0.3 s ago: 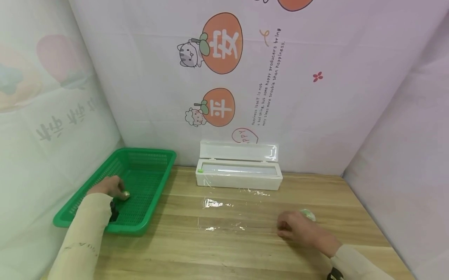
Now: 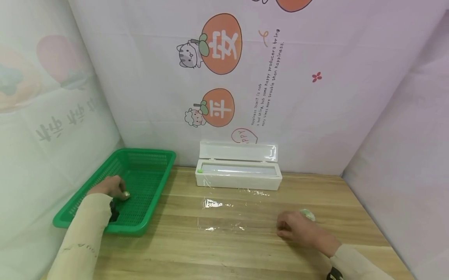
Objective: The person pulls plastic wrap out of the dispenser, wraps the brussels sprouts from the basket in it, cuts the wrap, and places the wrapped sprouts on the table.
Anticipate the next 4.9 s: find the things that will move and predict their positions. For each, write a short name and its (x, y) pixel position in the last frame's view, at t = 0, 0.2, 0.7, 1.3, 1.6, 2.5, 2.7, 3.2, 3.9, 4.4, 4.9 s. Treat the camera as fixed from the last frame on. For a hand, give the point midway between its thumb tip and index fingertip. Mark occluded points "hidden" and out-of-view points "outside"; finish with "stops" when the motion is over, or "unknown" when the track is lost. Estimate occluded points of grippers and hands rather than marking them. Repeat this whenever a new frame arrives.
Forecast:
brussels sprout: (126, 194) (129, 191) (141, 179) (172, 172) (196, 174) (233, 198) (236, 202) (238, 207) stops
left hand: (130, 194) (133, 192) (148, 182) (178, 176) (200, 179) (239, 201) (241, 206) (243, 211) (241, 212) (224, 215) (207, 232)

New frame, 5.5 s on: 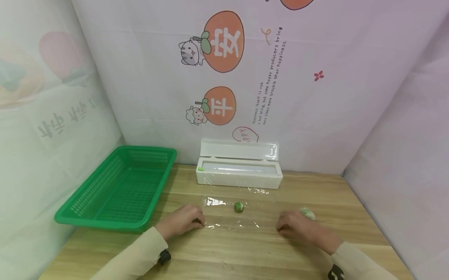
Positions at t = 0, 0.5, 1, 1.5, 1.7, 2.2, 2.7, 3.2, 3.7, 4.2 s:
sheet of clear plastic wrap: (239, 209) (239, 208) (239, 203) (239, 200) (239, 198) (239, 201) (240, 199) stops
left hand: (208, 228) (208, 225) (206, 215) (207, 201) (207, 198) (209, 200) (209, 201) (221, 198) (238, 208) (239, 207)
right hand: (283, 234) (284, 229) (283, 217) (283, 203) (281, 200) unknown

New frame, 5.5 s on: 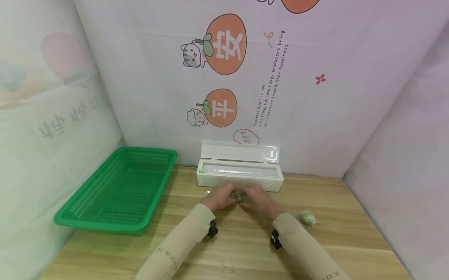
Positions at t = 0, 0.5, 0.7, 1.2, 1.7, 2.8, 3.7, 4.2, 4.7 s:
left hand: (243, 198) (244, 196) (243, 196) (228, 186) (207, 175) (207, 170) stops
right hand: (243, 200) (242, 197) (242, 196) (244, 198) (245, 196) (210, 172) stops

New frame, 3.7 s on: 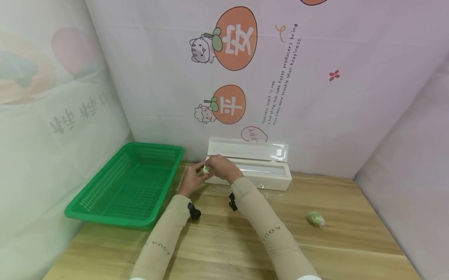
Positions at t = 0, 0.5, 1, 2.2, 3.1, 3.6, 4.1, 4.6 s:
sheet of clear plastic wrap: (224, 190) (224, 190) (224, 190) (224, 190) (224, 190) (224, 190) (224, 190) (249, 196)
green slide cutter tab: (208, 169) (208, 169) (210, 169) (276, 175) (288, 176) stops
left hand: (214, 168) (213, 168) (213, 168) (214, 169) (212, 169) (213, 171) (240, 191) (249, 194)
right hand: (212, 170) (212, 171) (215, 172) (282, 178) (293, 178) (285, 175) (262, 193) (250, 196)

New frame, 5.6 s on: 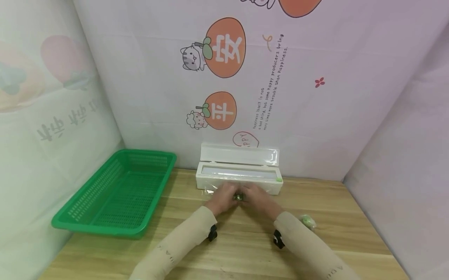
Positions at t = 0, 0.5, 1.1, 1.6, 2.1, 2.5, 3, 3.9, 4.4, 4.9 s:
brussels sprout: (239, 197) (240, 196) (238, 212) (237, 219) (237, 216) (236, 212) (236, 209) (235, 202) (235, 213) (235, 210)
sheet of clear plastic wrap: (239, 196) (240, 195) (236, 208) (236, 214) (236, 213) (236, 210) (236, 208) (235, 202) (235, 213) (235, 210)
left hand: (246, 198) (245, 198) (241, 215) (240, 223) (239, 216) (241, 213) (240, 211) (239, 204) (238, 215) (238, 212)
right hand: (241, 197) (245, 198) (243, 214) (242, 223) (240, 220) (240, 216) (241, 210) (239, 204) (239, 216) (240, 214)

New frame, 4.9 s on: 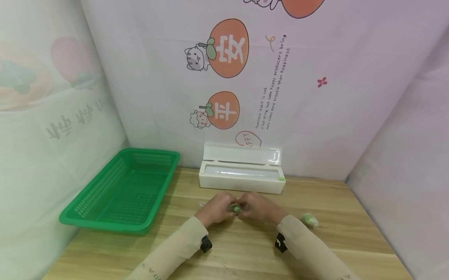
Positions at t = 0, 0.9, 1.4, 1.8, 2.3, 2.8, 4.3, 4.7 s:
brussels sprout: (237, 208) (233, 202) (228, 200) (228, 201) (225, 200) (225, 199) (248, 211) (251, 211)
sheet of clear plastic wrap: (237, 208) (241, 203) (237, 199) (236, 201) (237, 199) (238, 197) (247, 211) (248, 211)
left hand: (241, 210) (239, 206) (234, 201) (233, 203) (232, 202) (232, 202) (253, 212) (255, 213)
right hand: (243, 212) (270, 195) (267, 202) (260, 205) (263, 197) (264, 194) (245, 204) (240, 208)

